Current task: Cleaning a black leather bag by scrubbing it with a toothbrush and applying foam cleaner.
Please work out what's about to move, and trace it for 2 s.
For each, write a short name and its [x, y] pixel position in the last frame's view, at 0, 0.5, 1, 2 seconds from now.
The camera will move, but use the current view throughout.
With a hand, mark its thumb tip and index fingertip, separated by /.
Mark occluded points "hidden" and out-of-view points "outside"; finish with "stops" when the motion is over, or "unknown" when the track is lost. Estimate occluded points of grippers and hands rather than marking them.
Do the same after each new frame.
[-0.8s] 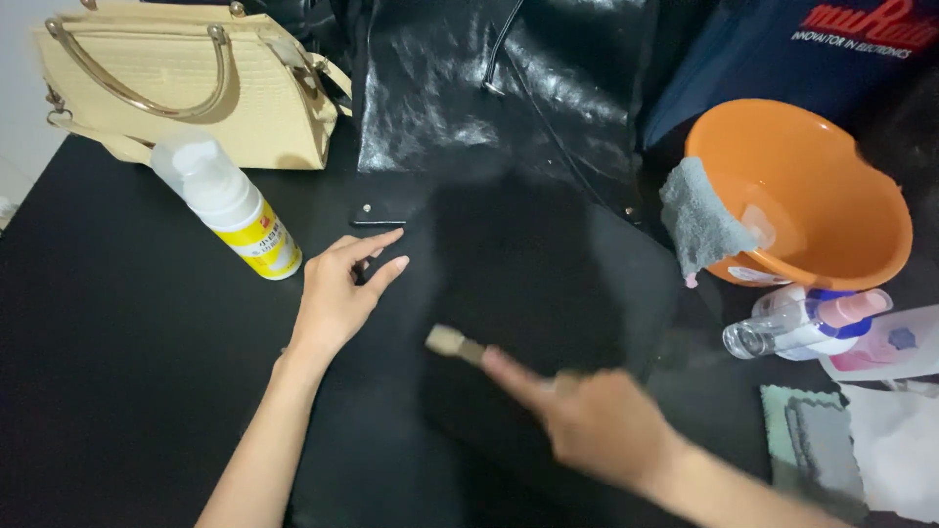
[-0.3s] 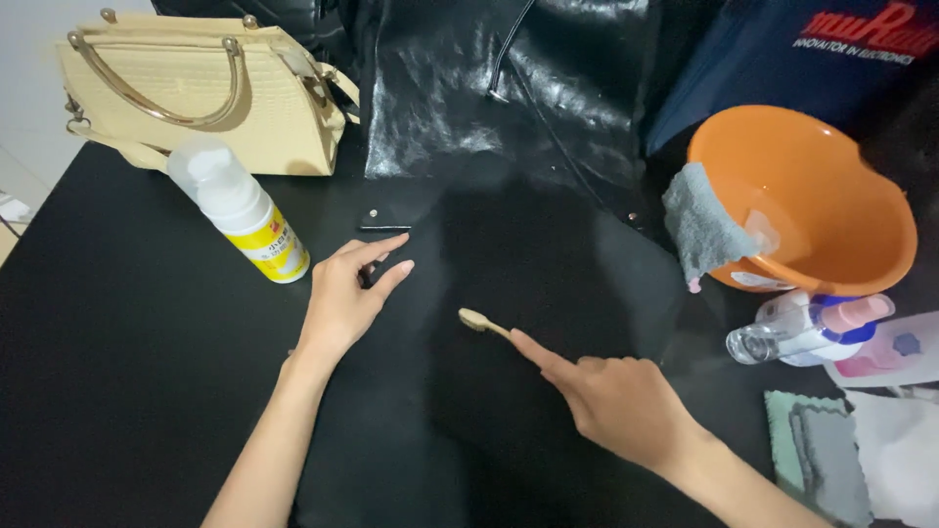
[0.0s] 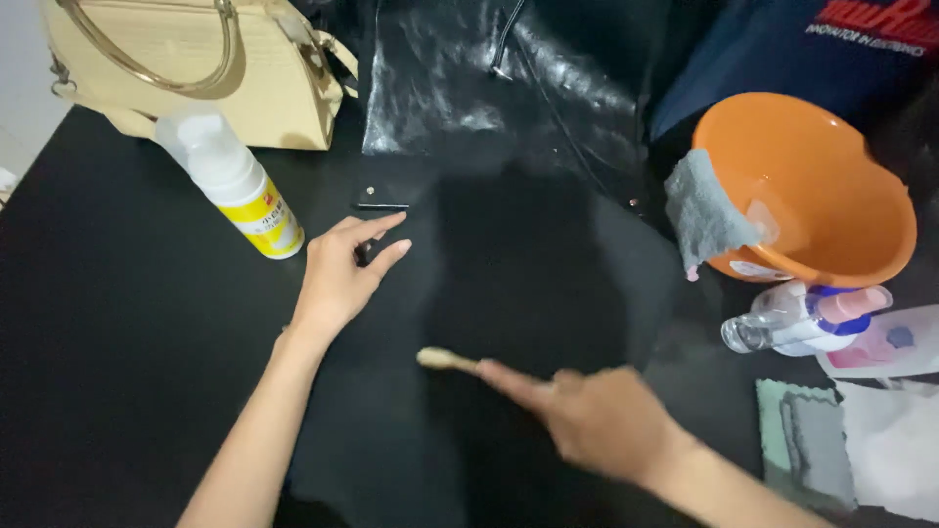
wooden toothbrush: [471, 367] [551, 288] [576, 272] [574, 199]
right hand: [557, 399]/[493, 359] [593, 338]/[598, 333] [594, 310]/[610, 320] [592, 255]/[583, 228]

